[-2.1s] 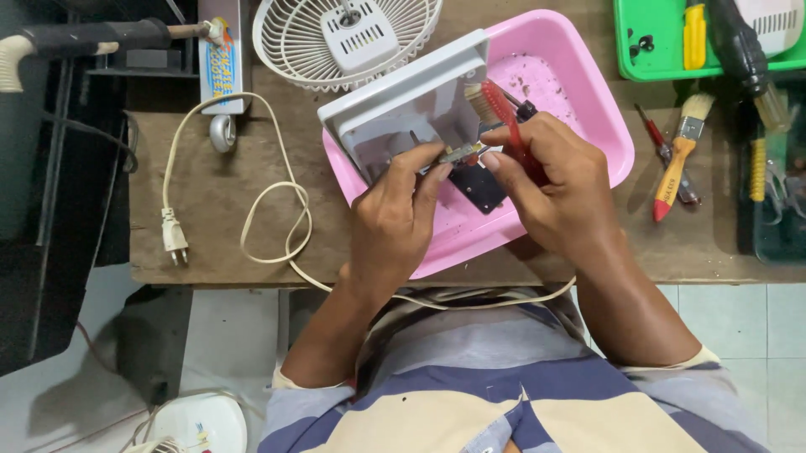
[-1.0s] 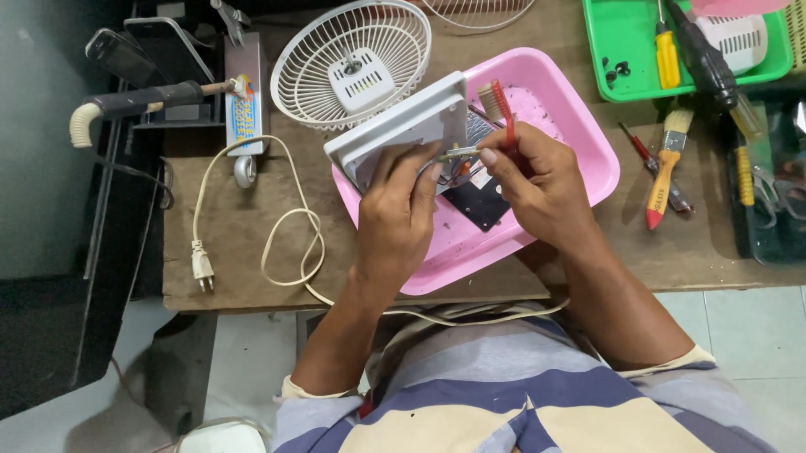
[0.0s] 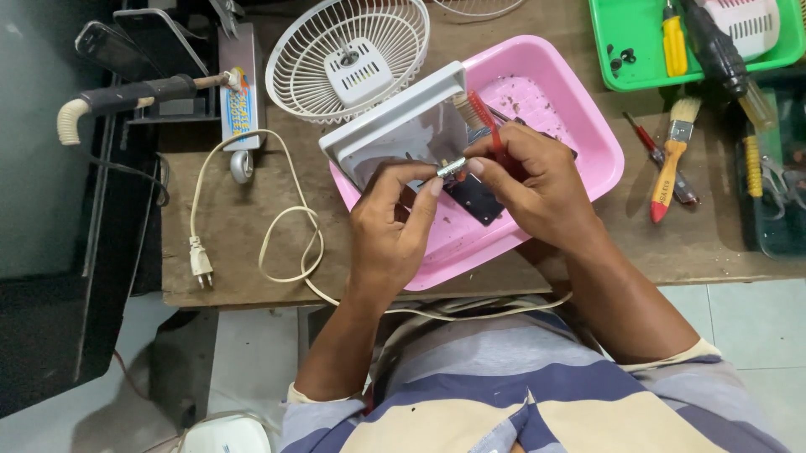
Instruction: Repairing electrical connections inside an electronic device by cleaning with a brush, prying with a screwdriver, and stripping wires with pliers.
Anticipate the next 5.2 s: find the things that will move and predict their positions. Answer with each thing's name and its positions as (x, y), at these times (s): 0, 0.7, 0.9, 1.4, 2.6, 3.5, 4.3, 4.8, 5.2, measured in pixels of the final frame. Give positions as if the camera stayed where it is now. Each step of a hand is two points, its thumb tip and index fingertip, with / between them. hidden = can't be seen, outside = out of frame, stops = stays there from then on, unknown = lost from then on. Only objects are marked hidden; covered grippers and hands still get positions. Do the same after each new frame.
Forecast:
red toothbrush: (499, 145) (511, 156) (487, 146) (478, 148) (503, 175) (511, 181) (470, 203) (458, 173) (421, 207)
small switch board with wires: (452, 167) (425, 222) stops
left hand: (434, 181)/(433, 170) (375, 168)/(313, 121) (357, 147)/(349, 96) (360, 136)/(361, 109) (359, 158)/(346, 112) (363, 178)/(356, 147) (361, 176)/(356, 142) (352, 178)/(357, 137) (351, 175)/(356, 139)
right hand: (473, 160)/(471, 157) (521, 169)/(499, 146) (488, 158)/(485, 140) (482, 157)/(480, 148) (507, 185)/(509, 165) (532, 198)/(524, 176) (499, 225)/(471, 193) (492, 193)/(469, 165) (461, 226)/(448, 215)

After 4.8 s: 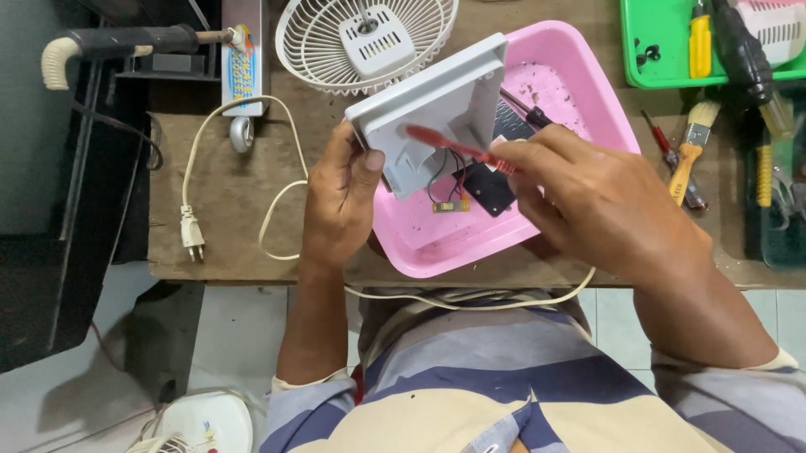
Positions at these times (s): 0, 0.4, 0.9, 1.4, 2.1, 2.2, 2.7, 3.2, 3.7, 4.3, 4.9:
red toothbrush: (485, 157) (440, 190) (468, 212) (457, 212) (449, 216) (461, 231) (539, 181) (530, 197) (540, 231) (507, 211) (521, 240)
small switch board with wires: (451, 205) (451, 205) (451, 205) (451, 205) (451, 205) (451, 205) (451, 205) (445, 213) (401, 193) (397, 177) (397, 169)
left hand: (375, 152)/(380, 109) (374, 149)/(379, 110) (372, 152)/(374, 110) (372, 151)/(374, 111) (375, 149)/(376, 110) (375, 150)/(374, 111) (375, 153)/(352, 97) (459, 215)/(461, 198) (404, 192)/(397, 180) (403, 180)/(399, 167) (406, 171)/(399, 155)
right hand: (519, 181)/(498, 149) (481, 214)/(467, 201) (500, 242)/(463, 205) (517, 240)/(464, 207) (497, 245)/(453, 207) (517, 252)/(483, 240) (560, 214)/(549, 179) (550, 220)/(531, 218) (528, 278)/(525, 232) (491, 221)/(483, 197) (516, 261)/(513, 242)

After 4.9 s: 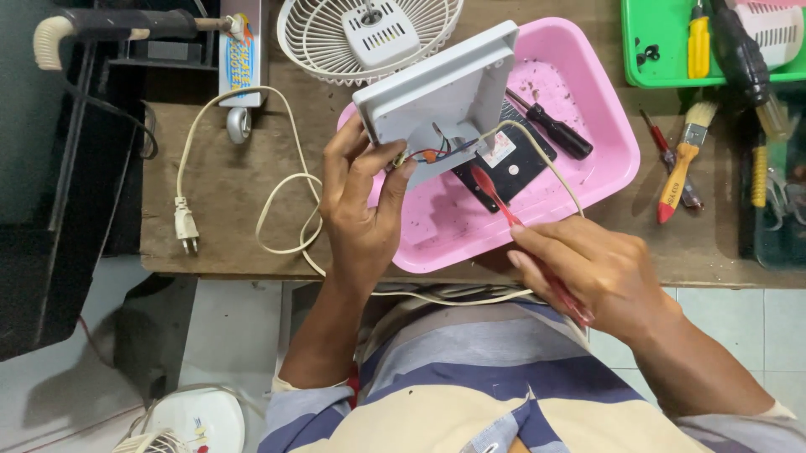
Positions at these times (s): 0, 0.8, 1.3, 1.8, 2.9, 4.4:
red toothbrush: (523, 235) (529, 195) (502, 207) (534, 238) (606, 164) (673, 123)
small switch board with wires: (399, 160) (395, 158) (395, 156) (393, 155) (411, 177) (428, 203)
left hand: (408, 163)/(401, 147) (405, 164)/(399, 145) (406, 162)/(399, 145) (405, 162)/(396, 143) (410, 180)/(413, 165) (424, 202)/(425, 187)
right hand: (517, 256)/(515, 237) (517, 209)/(516, 179) (495, 219)/(488, 201) (531, 246)/(525, 232) (612, 176)/(622, 160) (657, 139)/(662, 112)

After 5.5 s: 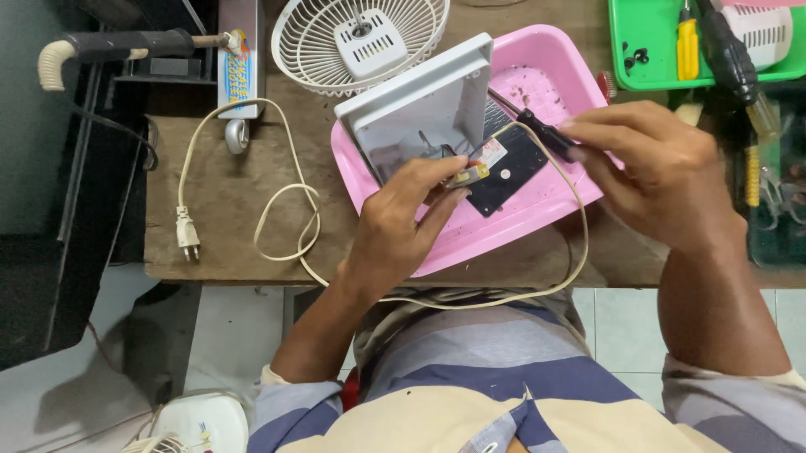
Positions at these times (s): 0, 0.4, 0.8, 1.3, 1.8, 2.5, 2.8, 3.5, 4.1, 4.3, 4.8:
small switch board with wires: (467, 175) (473, 174) (468, 170) (476, 177) (475, 181) (452, 169) (432, 167) (438, 171) (453, 198) hidden hidden
left hand: (462, 192)/(461, 163) (464, 187)/(460, 160) (459, 184)/(445, 160) (469, 186)/(461, 155) (467, 208)/(443, 178) (445, 190)/(437, 179) (431, 192)/(422, 175) (435, 193)/(427, 179) (483, 180)/(450, 146) (473, 167)/(471, 157) (455, 160)/(472, 148)
right hand: (576, 147)/(563, 128) (486, 168)/(471, 157) (490, 176)/(490, 167) (488, 176)/(481, 172) (491, 177)/(479, 171) (486, 190)/(475, 172) (499, 153)/(489, 145) (499, 152)/(489, 139) (479, 175)/(477, 164) (483, 170)/(479, 163) (496, 153)/(489, 147)

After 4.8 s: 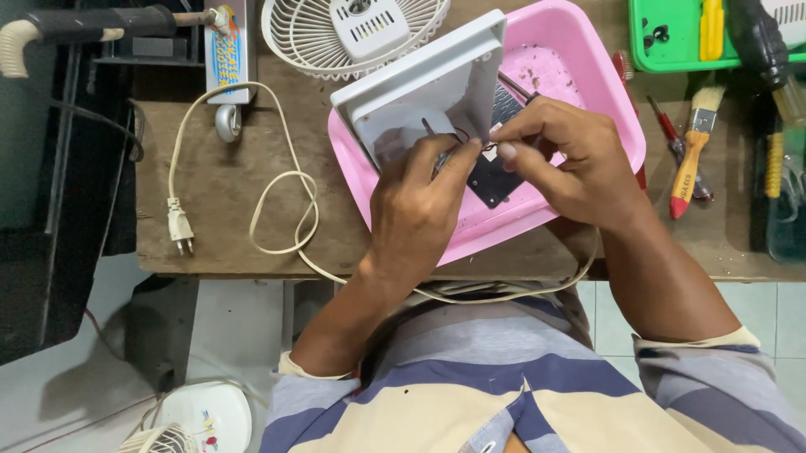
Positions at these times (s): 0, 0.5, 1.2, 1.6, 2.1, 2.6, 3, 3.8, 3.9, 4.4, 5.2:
small switch board with wires: hidden hidden (438, 209) (438, 209) (438, 209) (438, 209) (438, 209) (430, 183) stops
left hand: (458, 152)/(477, 139) (470, 190)/(458, 166) (172, 224)/(153, 203) (177, 242)/(162, 222) (193, 224)/(174, 213) (205, 221)/(189, 214) (184, 213)/(172, 211) (431, 193)/(428, 164) (427, 190)/(428, 162) stops
right hand: (502, 145)/(495, 137) (525, 124)/(510, 124) (528, 129)/(520, 129) (590, 99)/(578, 100) (589, 138)/(575, 140) (566, 173)/(561, 166) (582, 176)/(576, 174) (602, 170)/(599, 167) (600, 170)/(598, 166) (596, 172)/(591, 166) (588, 180)/(582, 174)

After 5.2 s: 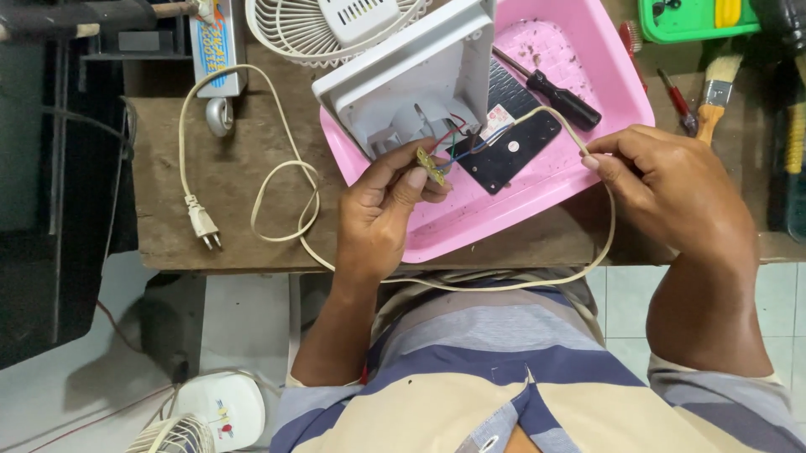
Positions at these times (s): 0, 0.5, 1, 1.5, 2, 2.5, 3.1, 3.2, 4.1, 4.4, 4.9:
small switch board with wires: (431, 169) (444, 165) (444, 161) (436, 164) (437, 188) (439, 176) (449, 173) (451, 173) (451, 181) (453, 175) hidden
left hand: (420, 174)/(425, 142) (422, 176)/(432, 147) (441, 184)/(437, 154) (433, 182)/(430, 144) (464, 171)/(461, 148) (466, 166)/(465, 149) (472, 161)/(470, 147) (472, 161)/(472, 147) (472, 160)/(476, 151) (472, 160)/(478, 150) (463, 159)/(475, 151)
right hand: (597, 159)/(591, 153) (589, 161)/(585, 152) (587, 162)/(585, 153) (611, 135)/(610, 145) (584, 157)/(582, 115) (522, 179)/(504, 168) (492, 146)/(487, 132) (493, 148)/(483, 134) (482, 152)/(496, 157) stops

